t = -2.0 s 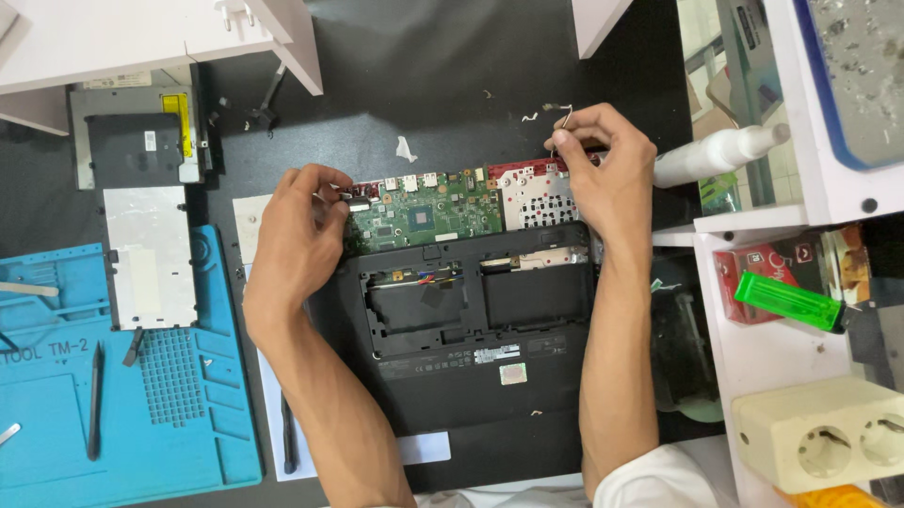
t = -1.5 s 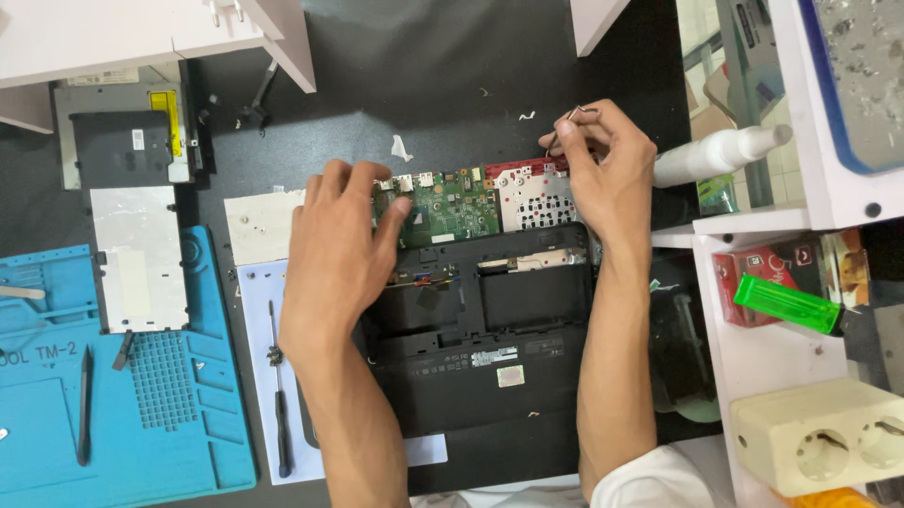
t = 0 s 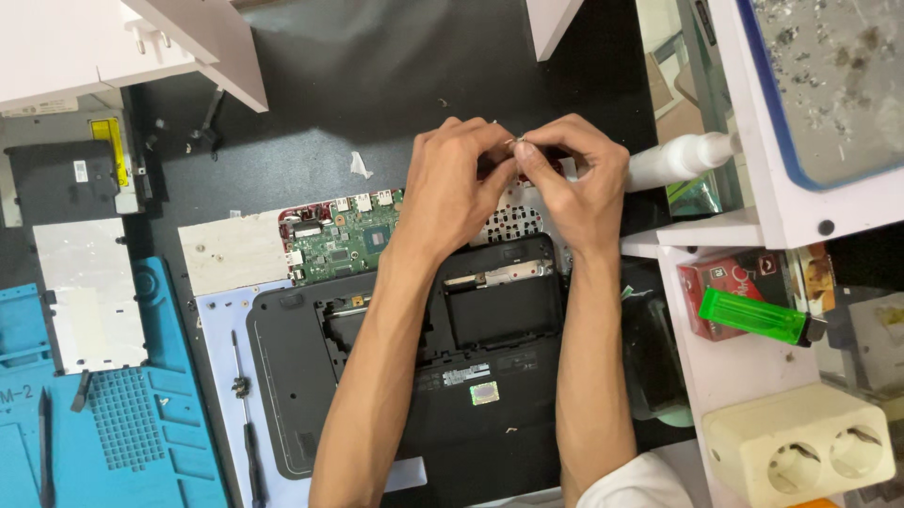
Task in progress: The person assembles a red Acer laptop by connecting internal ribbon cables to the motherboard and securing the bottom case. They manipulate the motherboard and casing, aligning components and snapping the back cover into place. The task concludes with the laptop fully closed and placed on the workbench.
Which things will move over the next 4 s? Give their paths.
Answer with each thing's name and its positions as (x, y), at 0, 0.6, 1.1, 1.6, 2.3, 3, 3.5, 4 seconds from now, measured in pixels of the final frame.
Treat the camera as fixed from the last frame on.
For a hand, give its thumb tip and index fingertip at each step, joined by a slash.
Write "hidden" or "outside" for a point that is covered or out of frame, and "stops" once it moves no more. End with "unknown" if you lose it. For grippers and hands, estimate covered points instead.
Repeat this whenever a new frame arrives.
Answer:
thin black and white antenna wires: (513, 143) (489, 112) (486, 112) (484, 129) (511, 160) (504, 159) (510, 166) (511, 154)
left hand: (516, 165)/(509, 155) (500, 154)/(502, 162) (505, 148)/(503, 154) (458, 107)/(459, 44) (499, 161)/(502, 163) (479, 160)/(490, 166) (477, 165)/(496, 171) (492, 138)/(495, 144)
right hand: (522, 145)/(521, 142) (553, 156)/(529, 152) (551, 152)/(529, 150) (546, 157)/(525, 152) (545, 154)/(530, 149) (543, 152)/(529, 149) (546, 155)/(527, 156) (549, 150)/(541, 147)

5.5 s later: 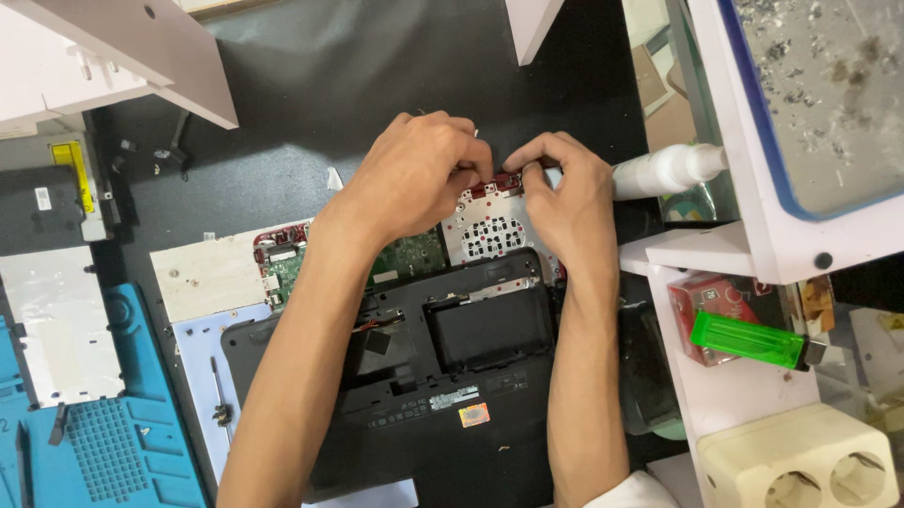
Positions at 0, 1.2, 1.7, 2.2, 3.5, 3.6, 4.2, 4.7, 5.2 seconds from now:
thin black and white antenna wires: (492, 175) (478, 176) (494, 185) (494, 186) (468, 185) (462, 186) (450, 191) stops
left hand: (466, 178)/(477, 181) (458, 179)/(465, 170) (475, 182)/(477, 188) (455, 187)/(476, 185) (446, 183)/(454, 180) (433, 189)/(446, 188) (417, 205)/(437, 196) (414, 204)/(436, 196) (421, 191)/(432, 193)
right hand: (533, 165)/(515, 163) (531, 164)/(518, 163) (525, 177)/(509, 173) (526, 178)/(507, 175) (497, 192)/(498, 180) (495, 193)/(497, 180) (498, 196)/(474, 184) (494, 205)/(469, 187) (498, 210)/(466, 192)

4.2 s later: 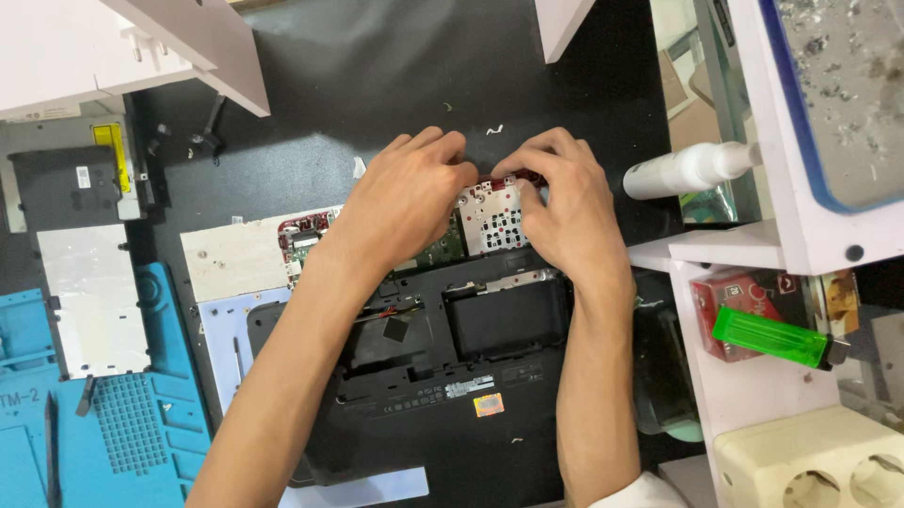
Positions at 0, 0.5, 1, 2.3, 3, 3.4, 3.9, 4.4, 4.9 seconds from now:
thin black and white antenna wires: (477, 181) (479, 180) (477, 181) hidden (480, 187) (464, 186) (473, 197) (452, 204) (449, 205)
left hand: (444, 193)/(464, 185) (441, 192)/(464, 185) (449, 179)/(460, 182) (449, 177)/(463, 169) (469, 183)/(465, 171) (453, 174)/(449, 179) (440, 212)/(458, 197) (416, 239)/(429, 218) (418, 248)/(443, 215)
right hand: (524, 187)/(502, 174) (520, 196)/(497, 177) (524, 201)/(493, 181) (515, 202)/(489, 188) (516, 204)/(495, 186) (510, 199)/(487, 185) (505, 202)/(485, 189) (489, 210)/(474, 195) (479, 216)/(463, 195)

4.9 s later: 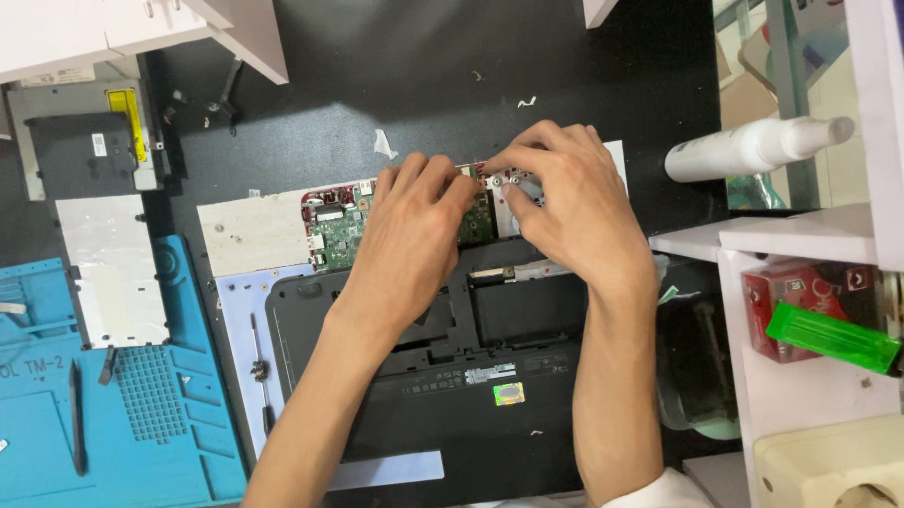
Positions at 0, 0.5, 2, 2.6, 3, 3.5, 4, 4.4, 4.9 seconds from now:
black laptop bottom cover: (444, 353) (444, 353) (446, 357) (446, 321) (448, 283) (458, 300) (455, 303) (459, 306) (464, 303)
left hand: (441, 223)/(470, 188) (454, 205)/(465, 192) (302, 339)/(266, 326) (266, 284)/(267, 267) (287, 235)/(279, 227) (308, 256)/(286, 244) (305, 257)/(280, 239) stops
right hand: (508, 191)/(492, 167) (507, 192)/(493, 166) (479, 207)/(490, 176) (535, 174)/(538, 142) (592, 190)/(592, 140) (610, 191)/(606, 155) (599, 210)/(600, 163) (598, 227)/(594, 170) (600, 224)/(587, 171)

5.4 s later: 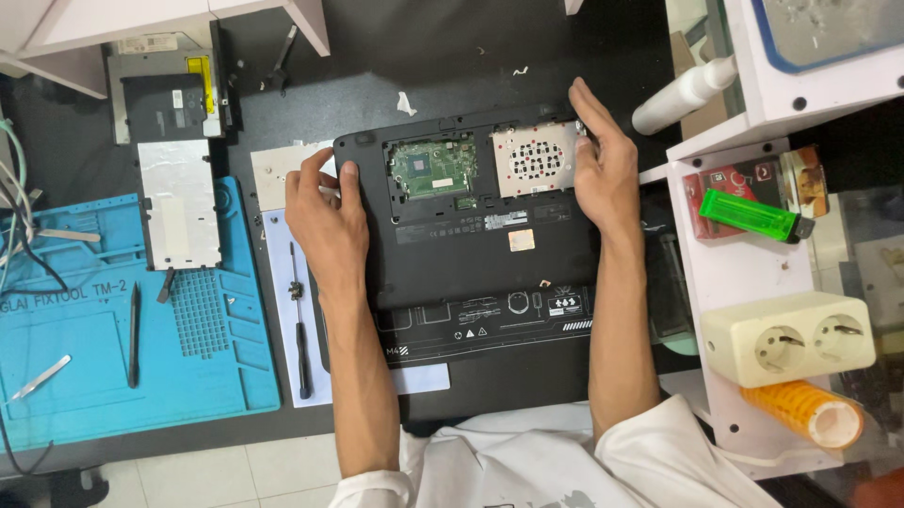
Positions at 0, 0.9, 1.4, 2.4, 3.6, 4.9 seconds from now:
black laptop bottom cover: (472, 209) (469, 207) (463, 206) (488, 218) (488, 221) (499, 229)
red laptop chassis with motherboard: (456, 172) (455, 169) (451, 164) (473, 162) (486, 182) (509, 168)
left hand: (349, 164)/(331, 149) (356, 169)/(332, 169) (320, 172)/(298, 143) (271, 243)/(290, 189) (232, 246)/(291, 206) (399, 263)/(286, 248)
right hand: (584, 143)/(573, 92) (576, 147)/(577, 94) (593, 113)/(567, 107) (703, 170)/(658, 143) (724, 177)/(651, 156) (619, 169)/(655, 136)

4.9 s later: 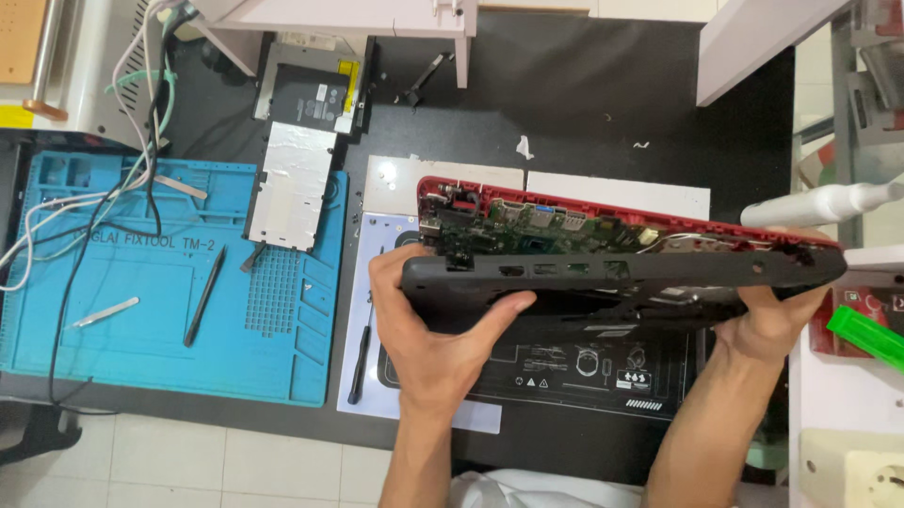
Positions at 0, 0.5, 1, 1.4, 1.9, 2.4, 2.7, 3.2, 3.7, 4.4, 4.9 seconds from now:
black laptop bottom cover: (614, 294) (610, 314) (614, 325) (616, 327) (616, 299) (612, 294) (611, 291) (612, 287) (604, 284) (617, 284) (645, 304)
red laptop chassis with motherboard: (607, 234) (599, 258) (603, 274) (606, 286) (614, 265) (610, 259) (609, 257) (611, 250) (602, 244) (622, 242) (657, 254)
left hand: (525, 300)/(430, 258) (383, 342)/(415, 316) (408, 370)/(400, 329) (420, 346)/(400, 318) (427, 289)/(420, 236) (398, 271)/(417, 222) (394, 256)/(418, 227) (391, 244)/(423, 224) (377, 237)/(423, 227) (396, 199)/(429, 219) (552, 247)/(517, 265)
right hand: (735, 267)/(781, 245) (740, 288)/(784, 251) (751, 298)/(777, 276) (732, 320)/(774, 288) (743, 325)/(771, 290) (861, 316)/(799, 283) (860, 321)/(795, 287) (853, 322)/(786, 274) (839, 333)/(775, 281) (834, 304)/(769, 269) (851, 285)/(778, 260)

